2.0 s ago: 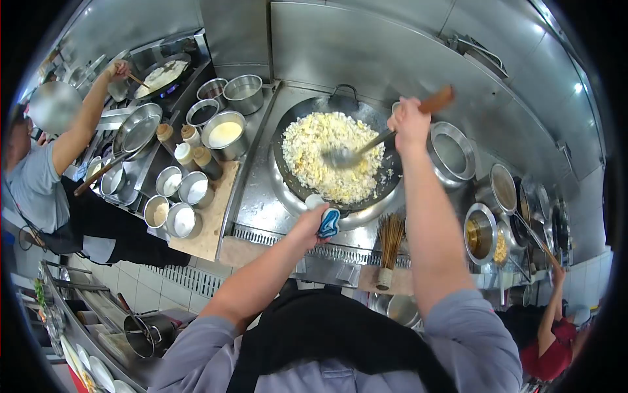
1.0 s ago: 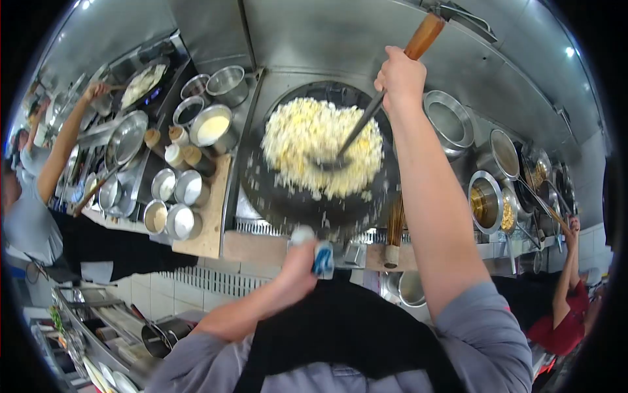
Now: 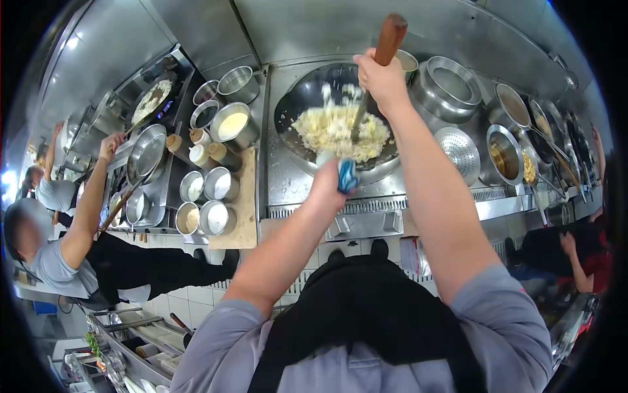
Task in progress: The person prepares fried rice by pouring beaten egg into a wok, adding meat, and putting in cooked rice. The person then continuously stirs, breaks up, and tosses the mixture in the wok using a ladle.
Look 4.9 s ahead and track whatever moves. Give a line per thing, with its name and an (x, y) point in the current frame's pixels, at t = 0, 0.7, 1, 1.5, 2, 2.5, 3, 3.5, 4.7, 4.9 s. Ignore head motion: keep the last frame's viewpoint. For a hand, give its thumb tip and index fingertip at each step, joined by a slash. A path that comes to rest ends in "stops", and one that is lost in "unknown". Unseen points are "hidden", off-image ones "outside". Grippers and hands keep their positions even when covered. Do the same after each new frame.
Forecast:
black wok: (336, 120) (345, 108) stops
metal ladle with wooden handle: (365, 98) (373, 74) (359, 75) (354, 58) (386, 76) (396, 88) (399, 67) (368, 50) (390, 67) (392, 82)
blue and white cloth: (343, 173) (311, 219) (309, 221) (304, 229) (304, 229) (304, 229) (304, 229) (304, 229) (304, 229) (312, 223)
left hand: (339, 176)/(346, 178) (316, 218)/(301, 212) (315, 225)/(296, 218) (381, 251)/(381, 243) (388, 251)/(385, 239) (390, 250)/(389, 239) (386, 252)/(381, 250) (380, 251)/(379, 255) (343, 245)/(340, 252) (314, 222)/(300, 221)
right hand: (360, 40)/(376, 57) (366, 23)/(380, 34) (347, 29)/(359, 37) (352, 17)/(362, 30) (382, 21)/(399, 35) (404, 38)/(417, 54) (395, 11)/(408, 22) (377, 12)/(385, 24) (385, 7)/(400, 17) (404, 32)/(416, 46)

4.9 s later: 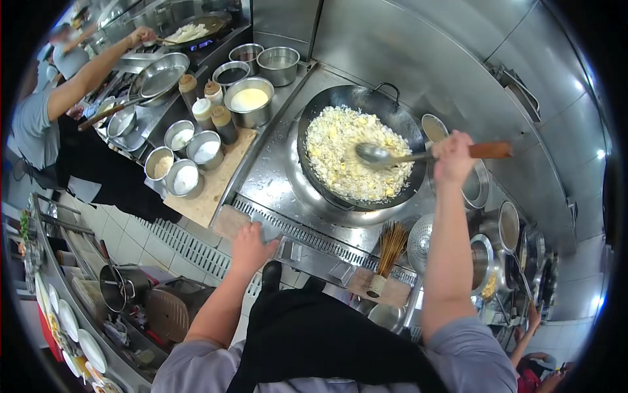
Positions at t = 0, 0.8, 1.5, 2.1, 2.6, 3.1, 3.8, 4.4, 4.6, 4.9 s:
black wok: (361, 147) (361, 147) (362, 145) (340, 181) (348, 178) (350, 167) (346, 187) (364, 148) (357, 140) (357, 140)
metal ladle with wooden handle: (422, 156) (419, 125) (411, 136) (434, 128) (418, 176) (391, 173) (429, 153) (491, 113) (407, 140) (425, 123)
blue and white cloth: (270, 234) (285, 216) (333, 207) (286, 270) (316, 224) (322, 213) (303, 254) (331, 205) (318, 228) (301, 250)
left hand: (272, 236)/(260, 229) (281, 196)/(302, 197) (339, 192)/(342, 197) (300, 248)/(307, 253) (319, 207)/(325, 216) (320, 201)/(327, 209) (312, 226)/(318, 232) (334, 185)/(337, 193) (332, 204)/(331, 217) (314, 230)/(315, 239)
right hand: (464, 119)/(465, 138) (448, 71)/(452, 83) (443, 77)/(443, 82) (479, 74)/(477, 91) (441, 118)/(443, 143) (422, 117)/(424, 140) (477, 81)/(474, 100) unknown

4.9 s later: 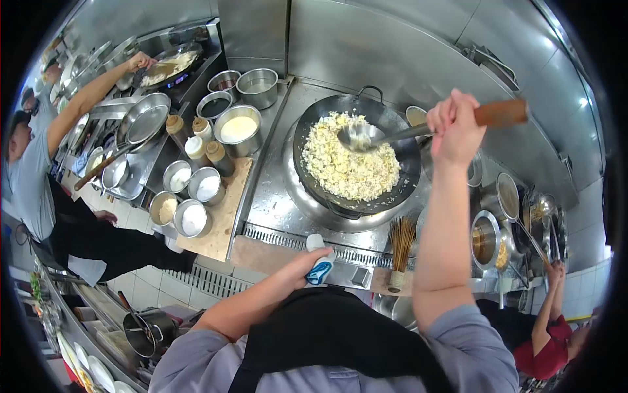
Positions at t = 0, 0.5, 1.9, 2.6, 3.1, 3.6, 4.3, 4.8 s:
black wok: (357, 154) (357, 154) (362, 157) (365, 156) (359, 158) (351, 191) (350, 178) (349, 186)
metal ladle with wooden handle: (417, 131) (382, 130) (418, 153) (414, 130) (405, 146) (423, 137) (398, 164) (411, 142)
blue and white cloth: (319, 264) (319, 267) (342, 219) (341, 220) (343, 219) (317, 282) (331, 242) (318, 262)
left hand: (329, 244)/(331, 252) (327, 248)/(330, 254) (342, 202)/(347, 211) (339, 202)/(344, 212) (341, 205)/(347, 209) (325, 254)/(329, 256) (330, 227)/(336, 232) (320, 241)/(325, 245)
right hand: (441, 93)/(445, 110) (401, 81)/(405, 94) (461, 119)/(460, 135) (440, 84)/(442, 93) (437, 94)/(439, 105) (470, 79)/(467, 97) (420, 108)/(422, 125) (451, 83)/(444, 91)

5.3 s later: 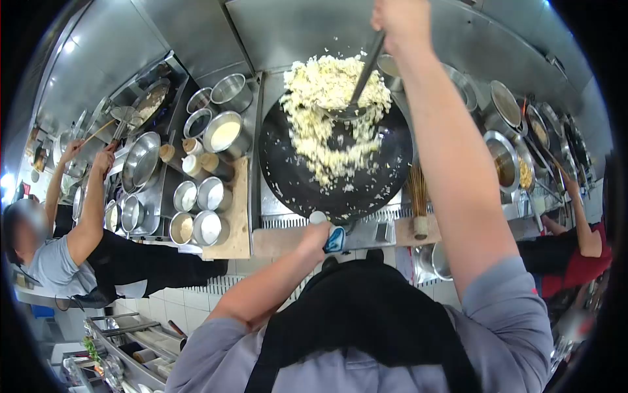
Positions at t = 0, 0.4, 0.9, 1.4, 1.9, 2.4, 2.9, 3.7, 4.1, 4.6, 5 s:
black wok: (336, 147) (332, 116) (331, 116) (331, 116) (331, 116) (334, 115) (332, 114) (335, 117) (333, 129) (328, 136) (328, 136)
metal ladle with wooden handle: (373, 56) (392, 40) (336, 88) (359, 79) (388, 97) (386, 68) (385, 80) (365, 72) (357, 88) (356, 103) (354, 100)
blue and white cloth: (333, 236) (338, 196) (335, 227) (329, 229) (334, 198) (342, 183) (342, 183) (339, 179) (343, 191) (337, 208) (334, 206)
left hand: (330, 208)/(335, 207) (336, 168)/(342, 178) (335, 203)/(340, 208) (328, 204)/(332, 208) (323, 168)/(337, 179) (337, 163)/(344, 172) (337, 163)/(344, 174) (334, 162)/(341, 167) (337, 187)/(343, 189) (332, 196)/(338, 198) (326, 189)/(333, 192)
right hand: outside outside (337, 43)/(347, 51) (346, 33)/(367, 43) (411, 50)/(418, 65) (397, 13)/(405, 23) (410, 28)/(414, 38) (359, 11)/(367, 20) (360, 23)/(364, 31) (354, 51)/(365, 65) (344, 53)/(358, 65)

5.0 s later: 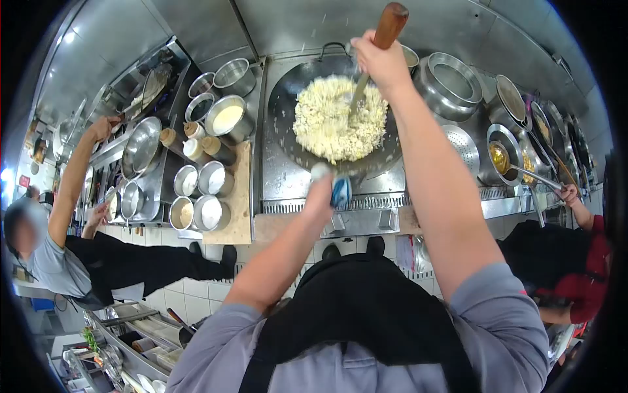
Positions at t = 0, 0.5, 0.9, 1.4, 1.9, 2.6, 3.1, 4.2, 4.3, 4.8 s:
black wok: (335, 118) (339, 129) (340, 128) (333, 95) (333, 95) (333, 95) (333, 95) (338, 95) stops
metal ladle with wooden handle: (363, 82) (370, 48) (369, 46) (372, 68) (355, 63) (353, 55) (402, 78) (363, 47) (364, 37) (382, 53)
blue and white cloth: (339, 191) (336, 219) (339, 218) (345, 198) (337, 215) (335, 219) (335, 189) (351, 167) stops
left hand: (331, 173)/(338, 176) (332, 192)/(339, 194) (336, 190)/(342, 191) (345, 171)/(350, 182) (337, 191)/(340, 196) (338, 195)/(341, 200) (327, 160)/(339, 172) (344, 151)/(349, 155) stops
right hand: (354, 34)/(367, 47) outside outside (382, 22)/(390, 36) (341, 23)/(351, 30) (336, 13)/(351, 20) (414, 28)/(424, 45) (362, 3)/(369, 7) outside (396, 4)/(402, 11)

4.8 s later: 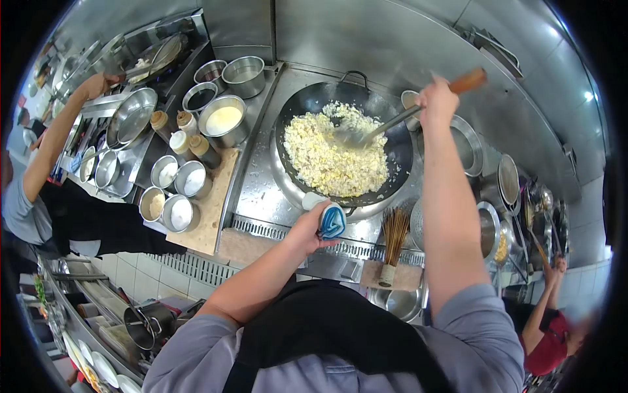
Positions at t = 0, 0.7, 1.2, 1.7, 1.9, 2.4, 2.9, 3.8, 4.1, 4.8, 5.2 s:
black wok: (343, 144) (331, 173) (335, 173) (344, 144) (344, 146) stops
metal ladle with wooden handle: (404, 115) (400, 119) (370, 202) (374, 201) (403, 176) (388, 151) (388, 167) (423, 185) (371, 199) (364, 179) (378, 159)
blue and white cloth: (330, 218) (307, 262) (308, 256) (328, 211) (316, 227) (301, 244) (308, 233) (327, 217) (318, 228) (319, 230) (324, 222)
left hand: (328, 198)/(334, 207) (310, 244)/(315, 245) (316, 230)/(320, 229) (330, 190)/(329, 201) (323, 201)/(324, 213) (307, 220)/(311, 225) (311, 207)/(316, 214) (325, 195)/(332, 209) (316, 205)/(324, 219) (316, 200)/(326, 214) (317, 194)/(332, 212)
right hand: (441, 69)/(443, 80) (439, 64)/(432, 67) (350, 241)/(354, 242) (384, 251)/(392, 222) (402, 209)/(411, 182) (387, 181)/(395, 158) (390, 202)/(396, 180) (430, 260)/(439, 224) (384, 235)/(385, 214) (376, 202)/(376, 186) (385, 195)/(389, 170)

